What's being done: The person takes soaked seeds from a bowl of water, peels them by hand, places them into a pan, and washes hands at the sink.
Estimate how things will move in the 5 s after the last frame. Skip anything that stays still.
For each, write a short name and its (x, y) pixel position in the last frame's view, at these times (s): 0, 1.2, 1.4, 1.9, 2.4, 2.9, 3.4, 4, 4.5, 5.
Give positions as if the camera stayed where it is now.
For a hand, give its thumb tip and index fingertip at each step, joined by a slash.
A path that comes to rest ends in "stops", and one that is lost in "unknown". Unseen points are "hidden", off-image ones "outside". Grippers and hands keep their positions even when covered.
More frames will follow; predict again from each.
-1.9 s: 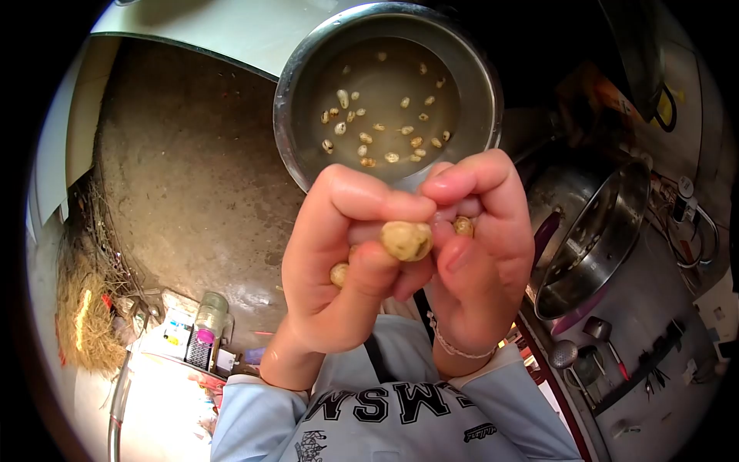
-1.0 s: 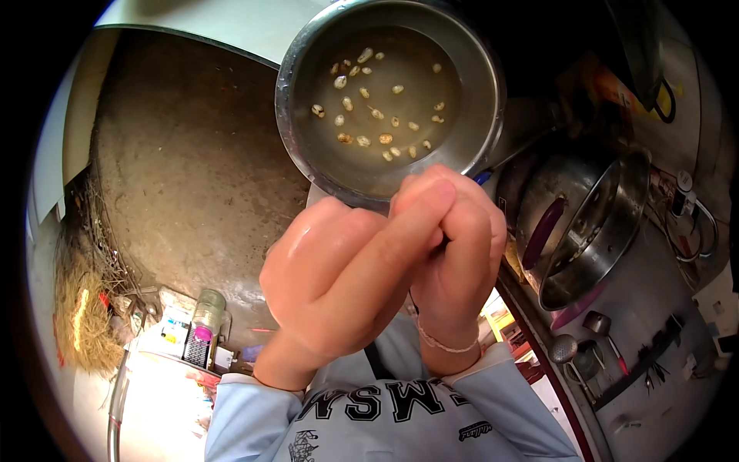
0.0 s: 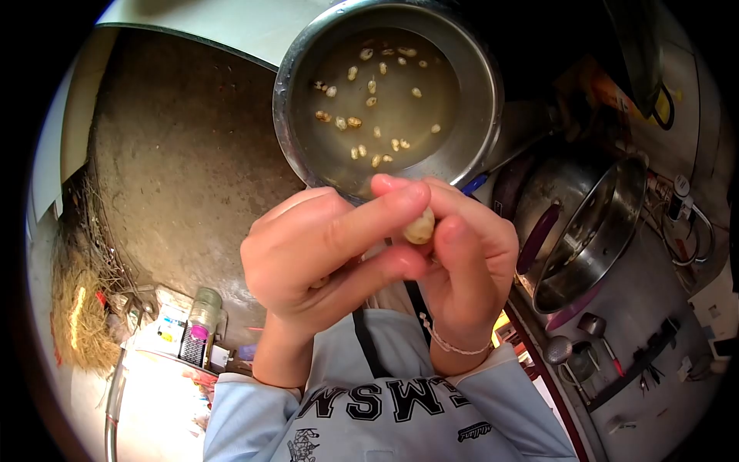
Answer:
handful of soaked peanuts: (320, 282) (332, 257) (334, 253) (285, 218) (299, 194) (328, 210) (330, 230) (334, 203) (389, 187) (388, 226)
plump tan peanut: (419, 226) (428, 204) (430, 200) (427, 192) (450, 191) (428, 197) hidden hidden hidden hidden
left hand: (413, 251)/(406, 188) (424, 229)/(422, 216) (423, 230)/(408, 207) (313, 189)/(343, 186) (266, 153)/(324, 83) (289, 169)/(353, 103) (315, 165)/(357, 161) (336, 154)/(391, 131) (374, 130)/(432, 95) (372, 197)/(417, 120)
right hand: (417, 228)/(390, 194) (459, 191)/(406, 205) (479, 198)/(407, 175) (458, 168)/(411, 166) (476, 160)/(465, 192) (359, 182)/(373, 149) (455, 150)/(392, 183) (455, 203)/(416, 231) (478, 293)/(475, 285) (413, 211)/(425, 193)

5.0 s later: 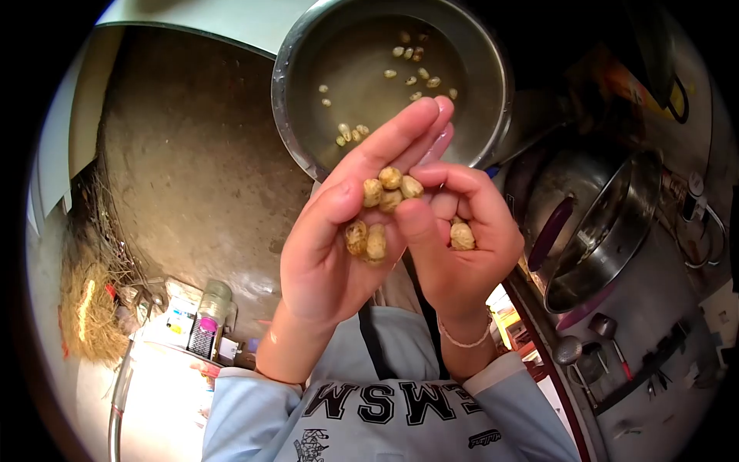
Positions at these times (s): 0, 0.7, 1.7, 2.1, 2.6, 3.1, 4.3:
handful of soaked peanuts: (378, 213) (318, 203) (314, 189) (319, 188) (312, 210) hidden hidden
small bunch of soaked peanuts: (462, 236) hidden (404, 169) (403, 169) hidden hidden hidden
pale yellow peanut: hidden hidden hidden hidden (384, 153) (396, 165) (409, 162)
left hand: (356, 179)/(412, 97) (291, 162)/(357, 95) (263, 115)/(371, 76) (279, 123)/(363, 80) (293, 135)/(324, 152) (395, 211)/(365, 154) (398, 181)/(385, 139)
right hand: (410, 198)/(423, 178) (477, 162)/(445, 179) (333, 171)/(338, 140) (343, 161)/(342, 135) (421, 172)/(386, 133) (423, 164)/(391, 152) (415, 142)/(391, 170)

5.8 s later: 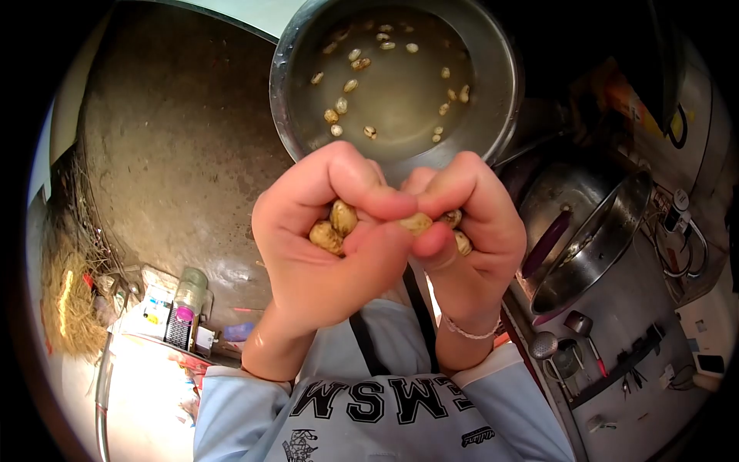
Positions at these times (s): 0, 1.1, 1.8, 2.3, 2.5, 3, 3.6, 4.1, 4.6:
handful of soaked peanuts: (334, 229) (295, 239) (314, 264) (308, 264) (296, 265) (303, 286) (299, 268) (326, 273) (313, 164)
small bunch of soaked peanuts: (457, 232) (418, 245) (423, 232) (427, 223) (417, 237) (395, 271) hidden hidden hidden
pale yellow peanut: (415, 223) (391, 236) (397, 223) (381, 222) (375, 222) (380, 240) (382, 222) (413, 213) hidden
left hand: (405, 221)/(394, 210) (364, 238)/(359, 223) (378, 225)/(376, 204) (357, 223)/(360, 199) (344, 226)/(357, 199) (356, 250)/(361, 220) (357, 245)/(349, 198) (392, 222)/(381, 197) (345, 131)/(350, 125)
right hand: (418, 243)/(422, 222) (388, 250)/(397, 222) (406, 219)/(404, 207) (400, 213)/(390, 210) (399, 214)/(392, 211) (399, 233)/(395, 222) (419, 229)/(386, 201) (420, 192)/(412, 186) (382, 77)/(386, 87)

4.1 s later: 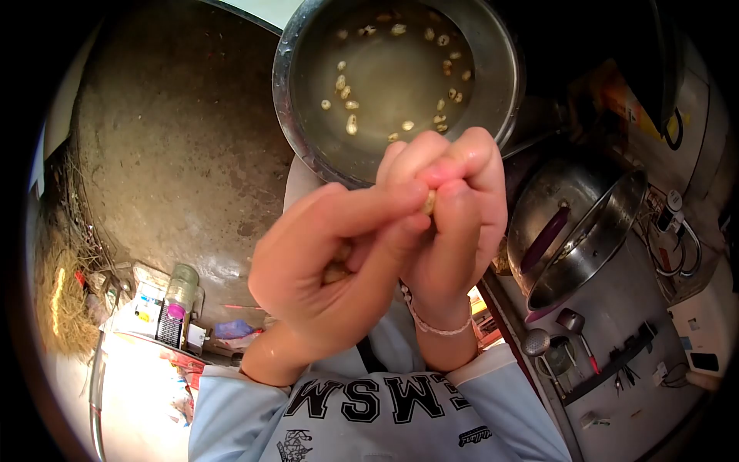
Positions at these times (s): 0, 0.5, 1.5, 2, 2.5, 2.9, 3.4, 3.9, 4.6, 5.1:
handful of soaked peanuts: (337, 264) (317, 154) (318, 158) (327, 148) (360, 163) (327, 175) (347, 207) (373, 220) (364, 210) (362, 205)
small bunch of soaked peanuts: hidden hidden (430, 134) (447, 161) (467, 195) hidden hidden hidden hidden hidden
long pale peanut: hidden hidden (331, 164) (344, 155) (385, 175) (454, 173) (442, 193) (452, 204) (425, 195) (432, 192)
left hand: (405, 212)/(397, 185) (352, 121)/(356, 115) (298, 101)/(349, 92) (278, 103)/(343, 68) (300, 97)/(384, 48) (294, 112)/(347, 85) (439, 207)/(440, 153) (445, 215)/(449, 182) (426, 203)/(413, 173) (427, 190)/(428, 163)
right hand: (439, 181)/(430, 175) (385, 70)/(388, 81) (500, 80)/(397, 80) (478, 95)/(456, 84) (407, 171)/(420, 150) (457, 162)/(430, 169) (492, 187)/(443, 205) (472, 191)/(454, 200) (458, 159)/(442, 192) (450, 182)/(427, 198)

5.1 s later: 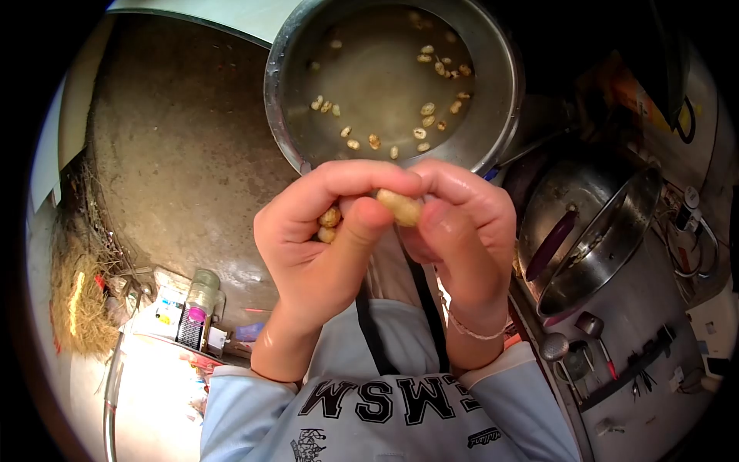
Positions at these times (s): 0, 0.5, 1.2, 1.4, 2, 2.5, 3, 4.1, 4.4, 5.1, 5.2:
handful of soaked peanuts: (328, 224) (344, 230) (315, 213) (315, 206) (297, 189) (285, 177) (336, 197) (293, 257) (272, 268) (277, 239) (278, 232)
small bunch of soaked peanuts: hidden hidden (419, 234) (413, 229) hidden hidden (485, 160) (429, 224) (402, 253) (386, 230) hidden
long pale peanut: (400, 208) (423, 218) (393, 187) (386, 183) (377, 159) (370, 140) hidden hidden hidden hidden hidden
speckled tan peanut: hidden hidden hidden hidden hidden hidden hidden (380, 242) (365, 239) (377, 216) (375, 211)
left hand: (390, 207)/(395, 179) (415, 211)/(418, 187) (366, 175)/(374, 176) (353, 165)/(366, 168) (283, 129)/(304, 136) (345, 136)/(349, 114) (261, 131)/(369, 76) (367, 243)/(362, 195) (372, 258)/(344, 205) (383, 236)/(348, 192) (384, 232)/(350, 192)
right hand: (418, 197)/(396, 214) (443, 193)/(407, 225) (478, 160)/(393, 226) (423, 170)/(389, 224) (385, 66)/(387, 79) (415, 99)/(350, 165) (525, 112)/(501, 154) (409, 246)/(406, 234) (425, 223)/(401, 227) (377, 185)/(356, 229) (370, 189)/(360, 227)

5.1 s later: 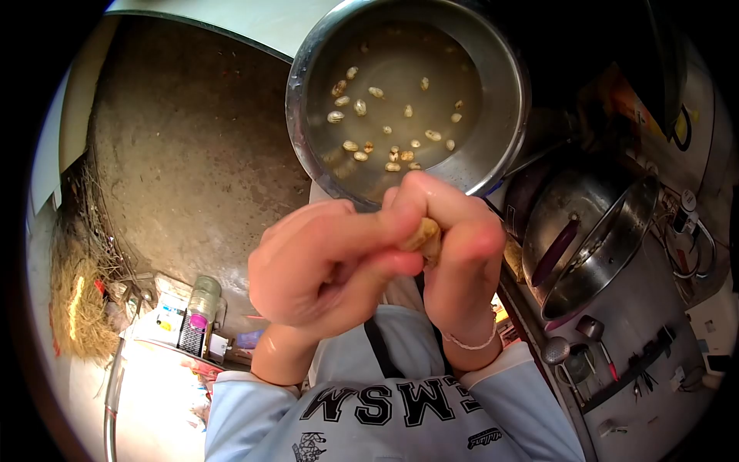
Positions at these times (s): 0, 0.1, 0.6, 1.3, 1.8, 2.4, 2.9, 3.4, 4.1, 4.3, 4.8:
handful of soaked peanuts: (330, 256) (333, 250) (347, 225) (361, 223) (352, 245) (376, 245) (379, 229) (346, 144) (317, 190) (309, 230) (327, 276)
small bunch of soaked peanuts: (432, 248) hidden hidden hidden hidden hidden (481, 211) (466, 222) (446, 236) (459, 245) hidden
speckled tan peanut: (420, 234) (420, 231) (417, 215) (424, 213) (419, 226) (447, 224) (458, 202) hidden hidden hidden hidden
brown-spotted peanut: hidden hidden hidden hidden hidden hidden hidden (357, 164) (390, 217) (411, 228) (418, 256)
left hand: (420, 251)/(393, 213) (421, 247)/(395, 213) (390, 227)/(394, 203) (410, 226)/(410, 178) (419, 240)/(405, 199) (436, 245)/(413, 213) (437, 194)/(428, 192) (310, 123)/(357, 82) (287, 166)/(305, 122) (340, 204)/(340, 164) (409, 272)/(408, 225)
right hand: (433, 212)/(398, 246) (430, 216)/(401, 244) (459, 204)/(437, 241) (440, 180)/(409, 219) (447, 186)/(401, 215) (473, 214)/(429, 235) (492, 172)/(437, 210) (413, 91)/(415, 101) (382, 226)/(397, 196) (409, 239)/(410, 209) (454, 260)/(399, 245)

